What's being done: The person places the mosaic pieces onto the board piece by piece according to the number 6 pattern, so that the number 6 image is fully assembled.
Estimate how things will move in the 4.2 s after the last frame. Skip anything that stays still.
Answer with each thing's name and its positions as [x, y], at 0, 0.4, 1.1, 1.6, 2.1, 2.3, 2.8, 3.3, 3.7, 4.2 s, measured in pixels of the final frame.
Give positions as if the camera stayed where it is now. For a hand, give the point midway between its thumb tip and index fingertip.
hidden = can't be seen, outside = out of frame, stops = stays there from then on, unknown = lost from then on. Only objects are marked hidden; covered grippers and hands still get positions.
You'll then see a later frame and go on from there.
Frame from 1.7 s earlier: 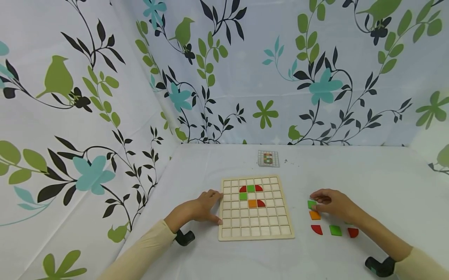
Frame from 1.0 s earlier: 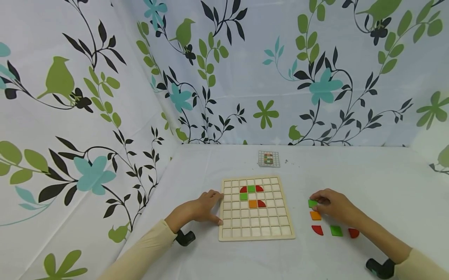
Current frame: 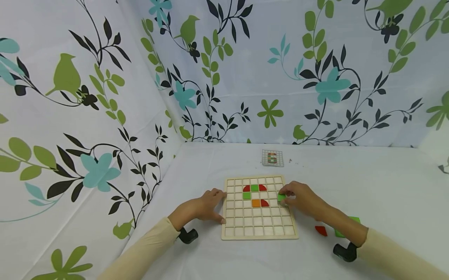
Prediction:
green square tile: [281, 198] [258, 200] [250, 203] stops
right hand: [275, 199] [253, 201] [245, 205] [243, 206] [241, 207] [242, 208] [252, 198] [312, 191] [341, 207] [348, 216]

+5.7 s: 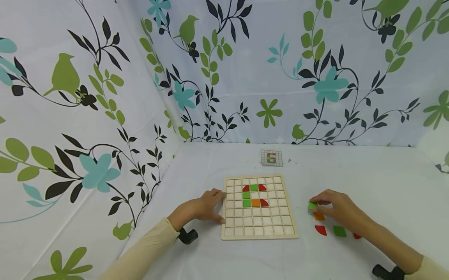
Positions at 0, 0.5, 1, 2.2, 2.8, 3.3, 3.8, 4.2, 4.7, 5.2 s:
green square tile: [313, 206] [277, 210] [269, 211] stops
orange square tile: [319, 216] [319, 216] [319, 216] [319, 216] [319, 216] [319, 216] [319, 215] [318, 213] [302, 206] [271, 204]
right hand: [307, 207] [271, 210] [264, 212] [259, 210] [305, 200] [313, 210] [314, 215] [313, 214] [296, 206] [266, 205]

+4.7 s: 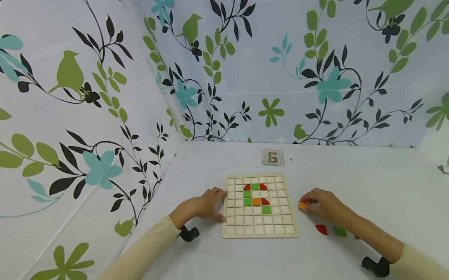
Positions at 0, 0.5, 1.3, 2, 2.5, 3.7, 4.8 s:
orange square tile: [303, 205] [272, 203] [252, 210] stops
right hand: [297, 205] [267, 204] [248, 212] [245, 213] [241, 213] [333, 203] [350, 231]

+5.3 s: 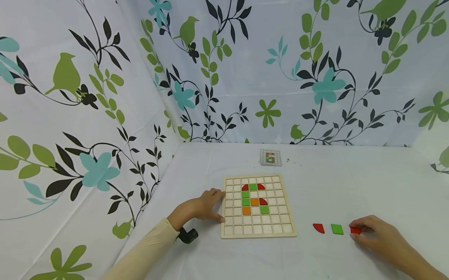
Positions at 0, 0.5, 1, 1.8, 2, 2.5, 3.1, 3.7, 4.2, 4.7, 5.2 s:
red quarter-circle tile: [356, 230] [349, 222] [298, 213] [267, 218] stops
right hand: [346, 230] [338, 223] [290, 214] [260, 221] [260, 221] [260, 219] [264, 214] [314, 208] [330, 223] [331, 229] [328, 227]

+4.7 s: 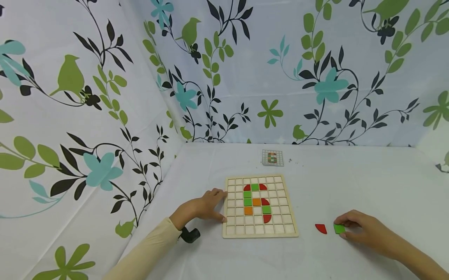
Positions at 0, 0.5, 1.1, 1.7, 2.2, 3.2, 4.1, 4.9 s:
green square tile: [340, 229] [337, 227] [306, 208] [269, 213] [260, 217] stops
right hand: [333, 229] [331, 227] [300, 210] [263, 214] [255, 220] [252, 218] [315, 216] [316, 227]

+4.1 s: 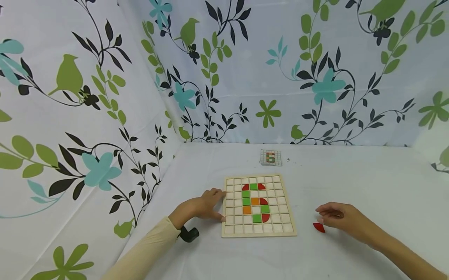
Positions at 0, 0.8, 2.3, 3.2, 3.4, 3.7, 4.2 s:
red quarter-circle tile: [319, 227] [319, 227] [266, 216] [248, 220] stops
right hand: [313, 215] [314, 226] [263, 217] [245, 223] stops

